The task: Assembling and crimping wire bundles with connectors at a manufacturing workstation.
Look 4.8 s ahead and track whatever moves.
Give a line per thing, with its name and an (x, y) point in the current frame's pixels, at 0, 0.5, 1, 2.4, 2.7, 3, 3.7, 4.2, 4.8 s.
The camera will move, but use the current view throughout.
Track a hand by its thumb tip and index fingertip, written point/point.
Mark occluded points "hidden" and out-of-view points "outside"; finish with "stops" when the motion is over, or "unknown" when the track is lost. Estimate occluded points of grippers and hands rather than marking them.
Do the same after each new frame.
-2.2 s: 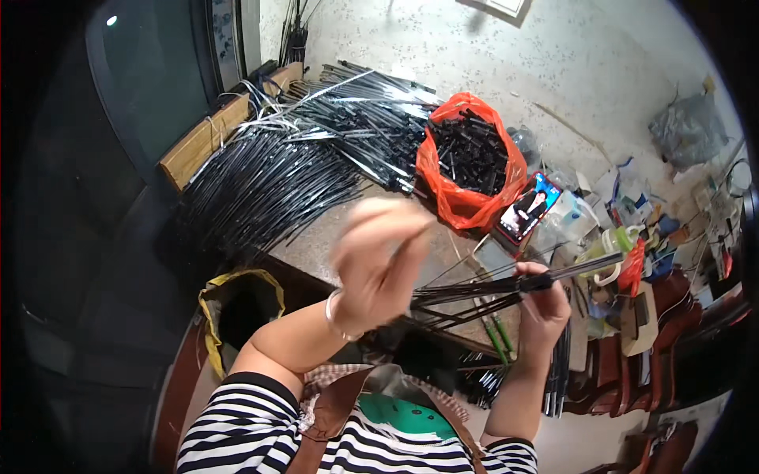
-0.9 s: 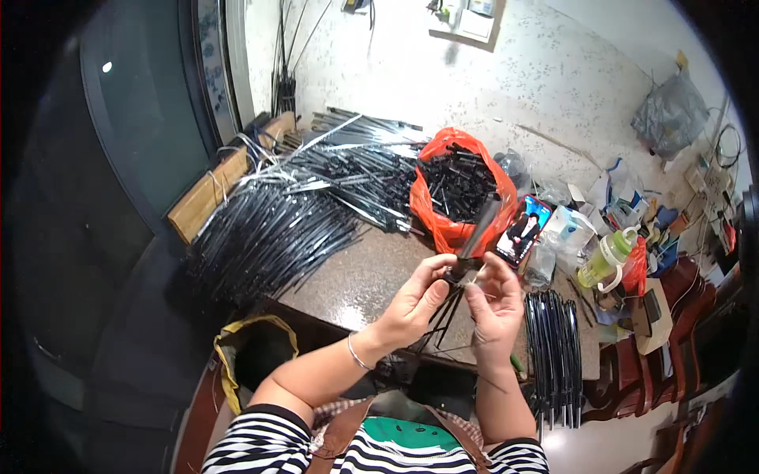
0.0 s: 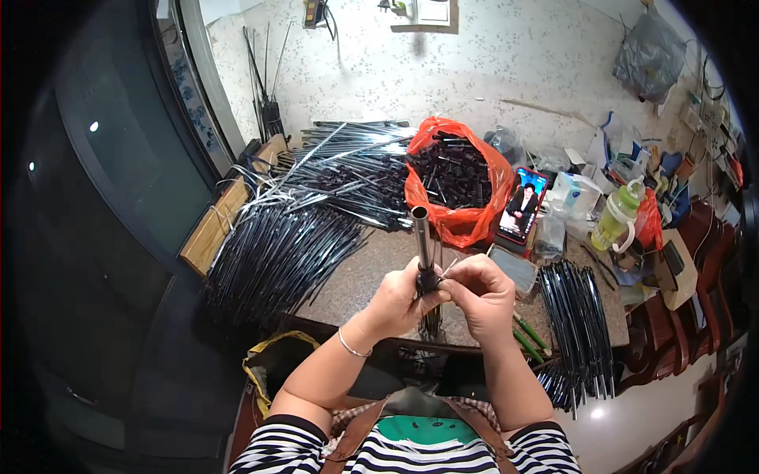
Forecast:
umbrella frame with metal shaft and black ribs: (427, 280) (428, 293) (349, 282) (394, 279) (380, 275) (378, 276) (410, 278) (403, 284) (373, 286)
green-handled pincers: (527, 335) (527, 335) (501, 307) (451, 347) (444, 355) (455, 323) (460, 340) (459, 328) (470, 297)
left hand: (454, 303)/(446, 283) (469, 321)/(474, 305) (422, 288)/(419, 257) (437, 314)/(442, 268) (409, 299)/(436, 276) (421, 307)/(430, 285) (464, 331)/(447, 291) (460, 312)/(449, 283) (421, 303)/(422, 280)
right hand: (451, 297)/(462, 290) (449, 316)/(479, 297) (496, 342)/(504, 324) (472, 400)/(462, 365) (466, 409)/(460, 407) (490, 359)/(487, 341) (475, 375)/(457, 363) (463, 366)/(463, 357) (479, 328)/(497, 325)

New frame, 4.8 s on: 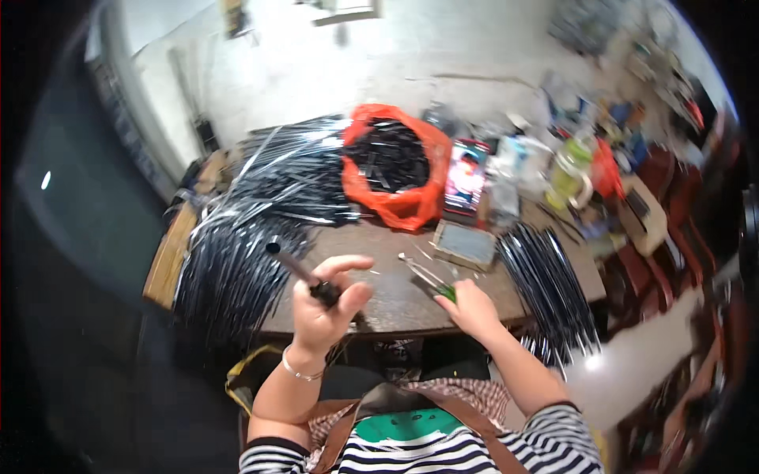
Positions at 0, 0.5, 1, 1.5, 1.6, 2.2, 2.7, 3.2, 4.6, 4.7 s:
umbrella frame with metal shaft and black ribs: (323, 292) (431, 337) (618, 208) (562, 267) hidden hidden hidden hidden hidden hidden
green-handled pincers: (431, 281) (434, 284) (466, 295) stops
bundle of black umbrella ribs: hidden hidden hidden hidden hidden hidden (263, 276) (402, 273) (429, 290) (416, 299)
left hand: (374, 300)/(371, 276) (453, 365)/(458, 314) (537, 420)/(555, 384) (466, 409)/(476, 378) (447, 373)/(460, 346) (302, 288)/(299, 284) (286, 275)/(284, 271) (425, 300)/(423, 291) (412, 358)/(411, 355) (417, 370)/(416, 375)
right hand: (446, 310)/(464, 304) (433, 310)/(438, 302) (622, 246)/(634, 212) (573, 273)/(579, 265) (580, 272)/(588, 264) (464, 305)/(464, 295) (465, 316)/(454, 308) (450, 314)/(462, 255) (487, 203)/(456, 198) (467, 199)/(440, 202)

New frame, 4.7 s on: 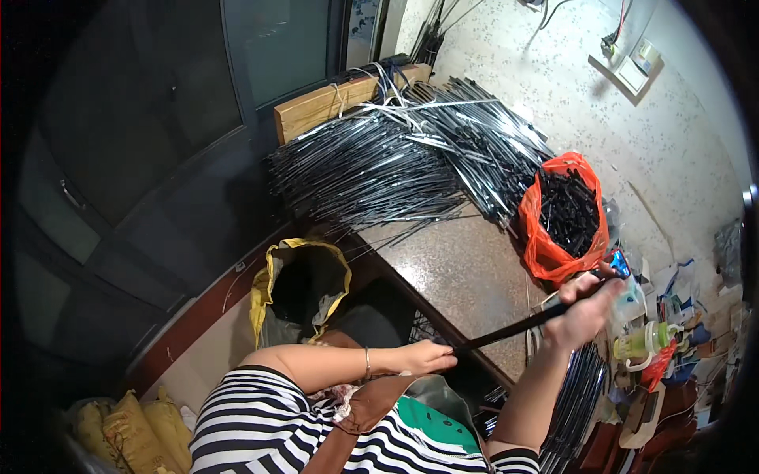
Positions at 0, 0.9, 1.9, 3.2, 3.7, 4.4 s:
bundle of black umbrella ribs: (528, 322) (486, 325) (519, 344) (496, 344) (513, 309) (496, 305)
left hand: (463, 370)/(452, 372) (466, 368)/(467, 372) (523, 154)/(532, 155) (483, 395)/(494, 397) (496, 343)/(501, 337) (501, 332)/(508, 331)
right hand: (627, 293)/(608, 277) (476, 382)/(463, 388) (489, 405)/(482, 406) (512, 344)/(499, 325) (556, 295)/(540, 298) (521, 317)/(523, 300)

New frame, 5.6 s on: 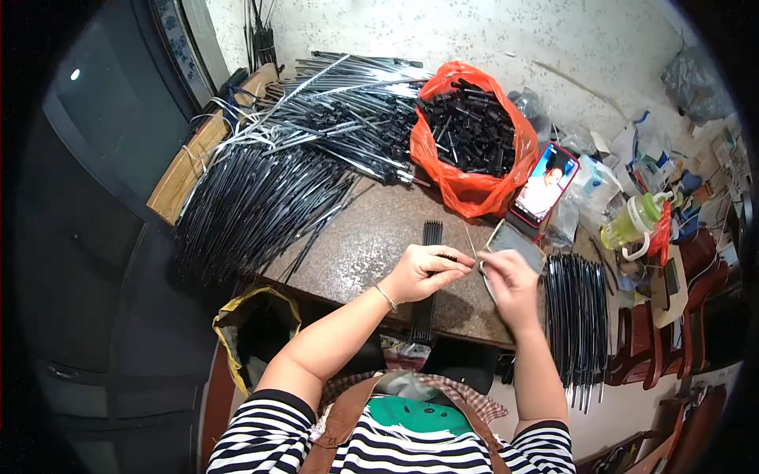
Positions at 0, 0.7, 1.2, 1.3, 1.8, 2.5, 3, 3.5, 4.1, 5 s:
bundle of black umbrella ribs: (427, 280) (425, 278) (428, 288) (431, 298) (414, 332) (387, 329) (375, 344) (372, 354) stops
thin silver binding wire: (480, 264) (460, 267) (426, 308) (424, 320) (411, 387) (367, 373) (333, 402) (327, 414) (331, 412) (340, 407)
thin silver binding wire: (471, 241) (471, 241) (471, 241) (471, 241) (471, 241) (459, 225) (448, 329) (439, 305) (430, 299) (428, 296)
left hand: (467, 288)/(475, 283) (469, 294)/(473, 290) (448, 316)/(458, 307) (443, 333)/(466, 325) (421, 388)/(440, 368) (398, 371)/(419, 325) (392, 377)/(407, 342) (385, 363)/(401, 357) (388, 363)/(406, 355) (387, 370)/(412, 350)
right hand: (499, 280)/(496, 267) (487, 289)/(477, 276) (448, 299)/(436, 281) (437, 280)/(427, 255) (427, 302)/(421, 279) (471, 244)/(472, 247) (465, 341)/(466, 327) (451, 333)/(449, 318) (447, 323)/(444, 313) (453, 322)/(446, 311)

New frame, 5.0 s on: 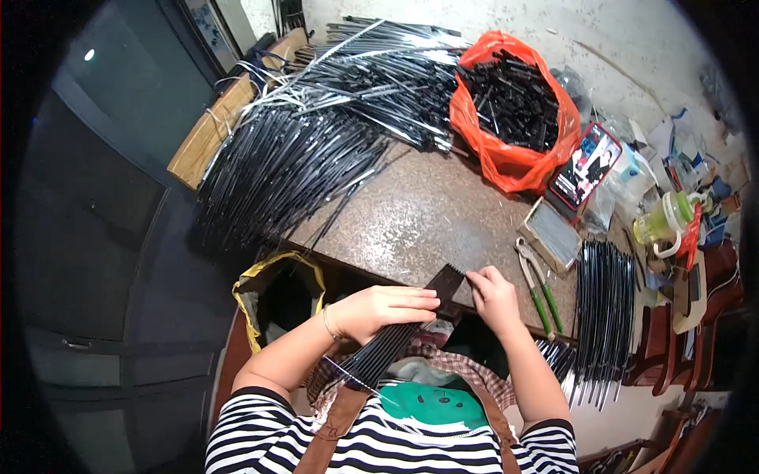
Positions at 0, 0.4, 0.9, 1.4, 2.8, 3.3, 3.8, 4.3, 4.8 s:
bundle of black umbrella ribs: (403, 326) (509, 241) (560, 262) (566, 244) (525, 278) (566, 249) (538, 245) (534, 221) (520, 223)
metal umbrella shaft with black cap: hidden hidden (413, 112) (425, 100) (500, 269) (578, 202) (560, 194) (563, 161) (538, 156)
thin silver binding wire: (359, 382) (518, 222) (608, 254) hidden (561, 237) (604, 215) (586, 210) (573, 189) (559, 170)
left hand: (411, 345)/(439, 327) (515, 281)/(510, 270) (429, 117)/(429, 116) (466, 111)/(450, 49) (526, 297)/(523, 235) (583, 239)/(597, 196) (547, 216)/(577, 188) (559, 202)/(563, 159) (544, 186)/(558, 166)
right hand: (482, 300)/(476, 288) (512, 292)/(511, 246) (614, 281)/(588, 236) (616, 237)/(610, 205) (567, 281)/(546, 248) (614, 277)/(627, 204) (598, 252)/(599, 197) (587, 208)/(575, 168) (563, 223)/(555, 211)

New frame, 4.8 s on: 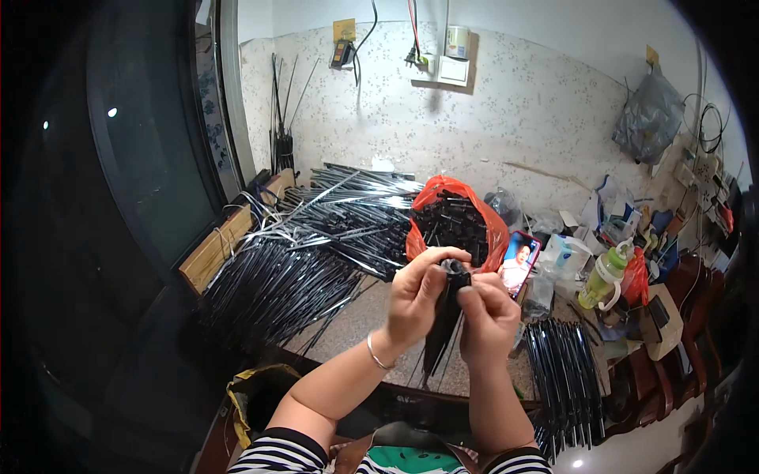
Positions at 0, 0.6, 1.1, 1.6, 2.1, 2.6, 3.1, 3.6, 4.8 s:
green-handled pincers: (507, 383) (507, 383) (507, 383) (460, 360) (460, 379) (428, 386) (433, 364) (453, 380) (463, 347)
bundle of black umbrella ribs: (448, 310) (406, 364) (361, 381) (392, 348) (382, 345) (376, 348) (361, 340) (388, 339) (370, 343)
metal umbrella shaft with black cap: (454, 269) (406, 356) (361, 376) (393, 340) (383, 335) (375, 340) (363, 330) (393, 329) (371, 334)
thin silver binding wire: (468, 274) (420, 368) (375, 394) hidden hidden hidden hidden hidden hidden
left hand: (455, 284)/(471, 272) (441, 381)/(427, 372) (423, 403)/(398, 392) (430, 369)/(413, 361) (415, 356)/(402, 350) (409, 364)/(397, 351) (401, 359)/(385, 339) (434, 384)/(424, 342) (419, 368)/(413, 330)
right hand: (476, 305)/(472, 299) (428, 376)/(452, 331) (487, 407)/(498, 392) (471, 418)/(470, 403) (495, 423)/(501, 410) (457, 429)/(452, 404) (462, 402)/(469, 374) (476, 405)/(482, 382) (480, 385)/(489, 379)

